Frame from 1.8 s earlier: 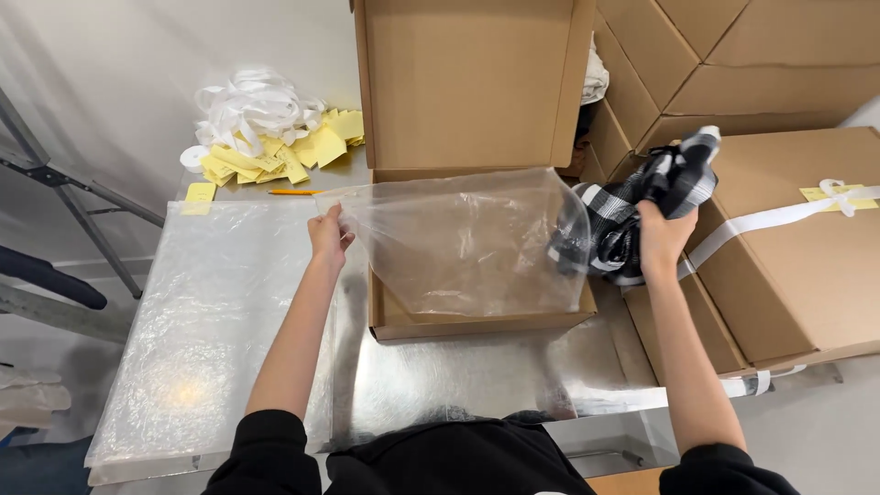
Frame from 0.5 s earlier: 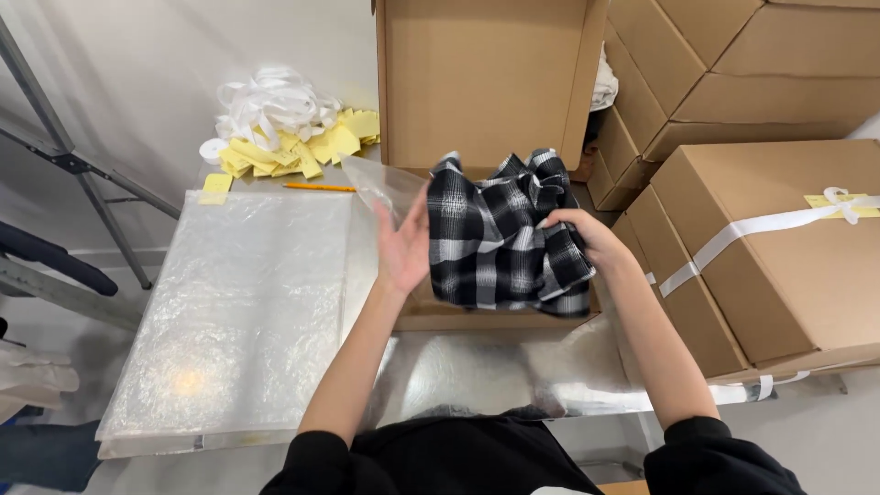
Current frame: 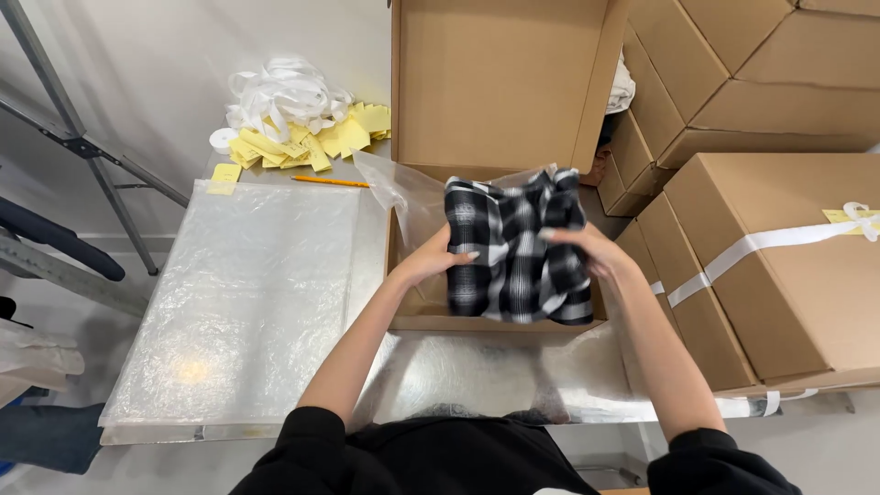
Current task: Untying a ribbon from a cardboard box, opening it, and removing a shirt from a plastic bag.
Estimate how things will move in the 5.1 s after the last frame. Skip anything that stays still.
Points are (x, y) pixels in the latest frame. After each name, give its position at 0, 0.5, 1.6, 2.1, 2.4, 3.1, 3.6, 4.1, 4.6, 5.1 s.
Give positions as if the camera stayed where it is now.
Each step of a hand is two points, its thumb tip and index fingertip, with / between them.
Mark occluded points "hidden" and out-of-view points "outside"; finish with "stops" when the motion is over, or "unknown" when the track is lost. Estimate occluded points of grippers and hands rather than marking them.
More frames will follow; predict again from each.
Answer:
black and white plaid shirt: (517, 247) (531, 238) (526, 218) (557, 218) (585, 204) (723, 181) (697, 159) (600, 162) (565, 108) (535, 62)
cardboard box with hinged lid: (495, 234) (495, 234) (495, 234) (495, 234) (491, 226) (485, 234) (489, 244) (456, 237) (439, 239) (451, 253)
left hand: (481, 256)/(473, 213) (432, 217)/(445, 212) (539, 220)/(504, 182) (514, 211)/(525, 196) (410, 138)/(379, 130) (387, 190)/(384, 202) (384, 209)/(382, 224) (344, 235)/(342, 244) (344, 234)/(337, 244) (366, 237)/(360, 232)
right hand: (537, 236)/(543, 217) (577, 225)/(573, 211) (545, 244)/(547, 210) (576, 203)/(568, 213) (626, 190)/(610, 200) (708, 182)/(765, 174) (679, 138)/(714, 134) (592, 156)/(630, 145) (553, 96)/(587, 68) (528, 80)/(539, 59)

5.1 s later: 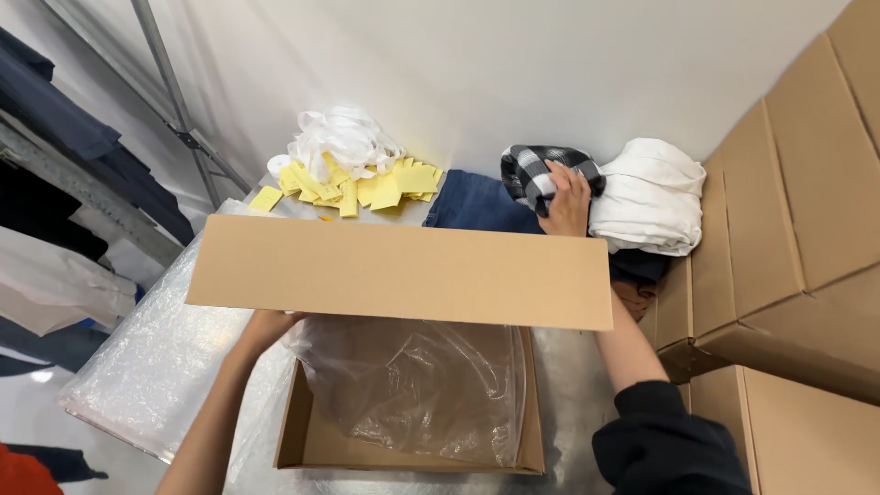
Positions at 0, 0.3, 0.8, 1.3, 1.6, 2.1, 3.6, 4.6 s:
black and white plaid shirt: (547, 176) (538, 199) (532, 202) (532, 202) hidden hidden hidden hidden
clear plastic bag: (417, 382) (417, 382) (417, 382) (417, 382) (417, 382) (417, 382) (403, 401) (364, 433)
cardboard box with hinged lid: (410, 344) (412, 351) (413, 338) (416, 340) (413, 359) (425, 362) (456, 380) (456, 380)
left hand: (309, 308)/(309, 300) (315, 304)/(311, 287) (314, 313)/(306, 291) (303, 302)/(300, 281) (310, 284)/(315, 279) (338, 272)/(342, 261) (343, 314)/(344, 316) (237, 383)/(245, 382)
right hand: (538, 191)/(549, 176) (541, 230)/(540, 191) (561, 231)/(575, 199) (521, 320)/(528, 293) (579, 322)/(580, 338) (561, 365)/(577, 335) (484, 452)/(524, 452) (519, 477)/(534, 448)

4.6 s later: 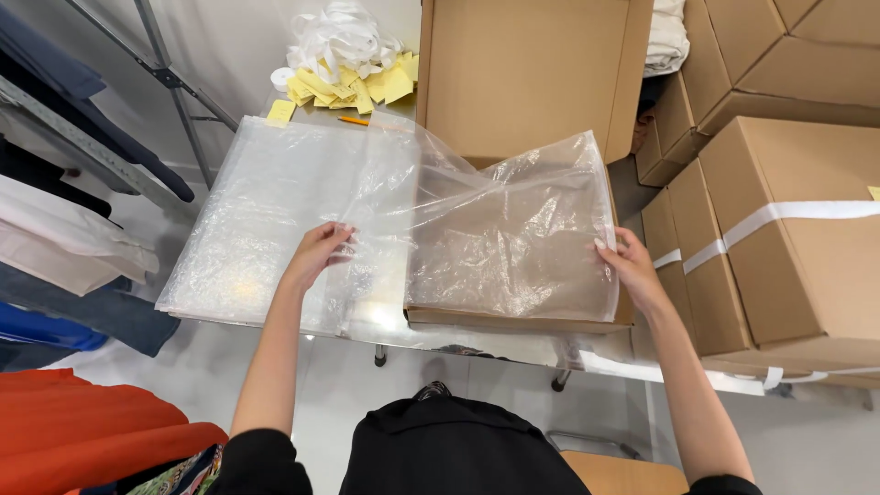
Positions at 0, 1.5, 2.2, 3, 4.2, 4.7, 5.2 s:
clear plastic bag: (481, 227) (469, 307) (413, 299) (311, 215) (306, 218) (294, 207) (283, 202)
left hand: (352, 228)/(354, 231) (335, 262)/(343, 268) (245, 256)/(269, 256) (251, 196)/(248, 182) (220, 170)/(201, 165) (240, 191)/(229, 182) (243, 218)/(240, 203)
right hand: (599, 246)/(604, 228) (610, 251)/(603, 252) (517, 240)/(524, 236) (305, 137)/(282, 101) (367, 176)/(370, 174) (370, 180)/(385, 167) (265, 243)/(284, 221)

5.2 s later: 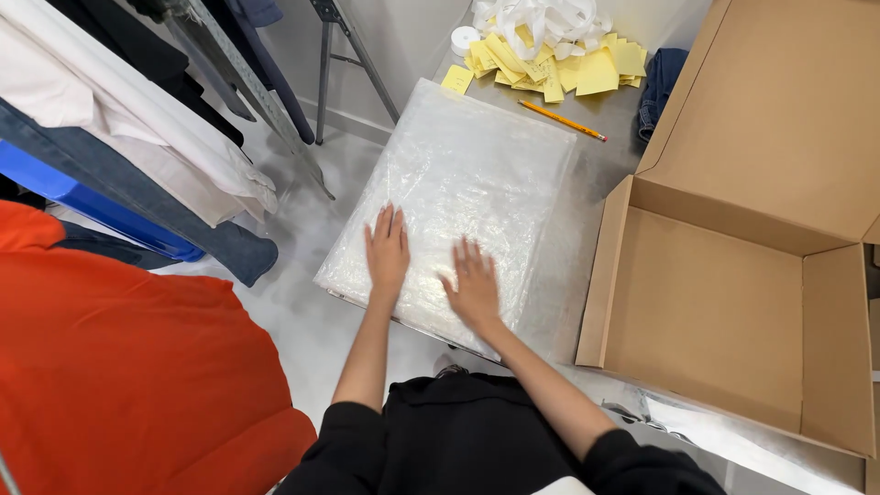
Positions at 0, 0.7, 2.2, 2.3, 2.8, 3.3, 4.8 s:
left hand: (404, 229)/(402, 209) (374, 246)/(356, 231) (500, 221)/(502, 198) (462, 203)/(463, 187) (394, 192)/(379, 181) (399, 188)/(385, 172) (474, 110)/(470, 96)
right hand: (435, 273)/(452, 245) (402, 317)/(402, 281) (515, 221)/(523, 196) (517, 220)/(524, 196) (416, 224)/(407, 197) (523, 172)/(539, 151) (534, 158)/(548, 140)

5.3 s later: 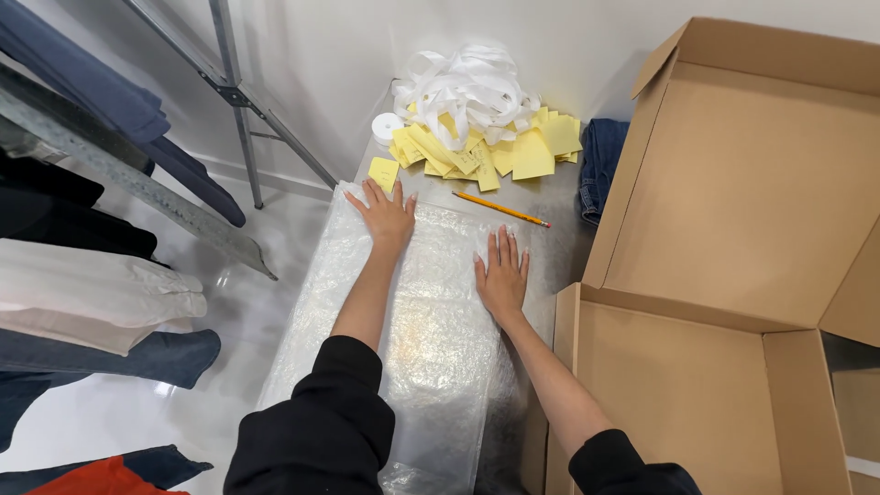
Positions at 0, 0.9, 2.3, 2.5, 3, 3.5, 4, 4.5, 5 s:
clear plastic bag: (406, 334) (406, 334) (406, 334) (406, 334) (406, 334) (405, 341) (411, 345) (409, 350) (401, 361)
stack of clear plastic bags: (399, 337) (399, 337) (399, 337) (399, 337) (399, 337) (402, 345) (408, 349) (406, 354) (398, 366)
left hand: (414, 196)/(398, 185) (402, 174)/(399, 170) (412, 210)/(387, 190) (431, 273)/(418, 253) (353, 362)/(338, 340) (296, 326)/(295, 315) (301, 337)/(298, 324) (306, 324)/(303, 318) (297, 335)/(292, 316)
right hand: (477, 258)/(491, 234) (476, 255)/(490, 232) (481, 253)/(493, 229) (473, 279)/(475, 256) (474, 357)/(484, 327) (499, 340)/(506, 340) (508, 341)/(514, 342) (510, 347)/(522, 340) (465, 365)/(497, 336)

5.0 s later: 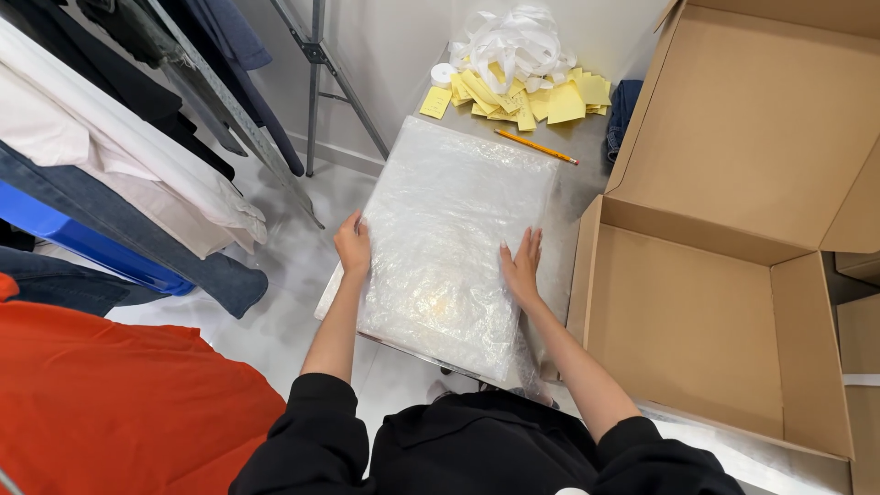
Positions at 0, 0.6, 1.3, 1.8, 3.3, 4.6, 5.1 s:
cardboard box with hinged lid: (708, 289) (708, 289) (708, 289) (708, 289) (677, 278) (656, 307) (667, 297)
left hand: (362, 224)/(358, 211) (365, 225)/(360, 208) (372, 219)/(374, 202) (554, 201)/(553, 202) (593, 239)/(595, 222) (621, 312)/(585, 297) (636, 291)/(595, 286)
right hand: (501, 243)/(529, 228) (517, 260)/(534, 233) (511, 257)/(535, 237) (667, 246)/(661, 226) outside (841, 400)/(846, 381) (862, 400)/(860, 376)

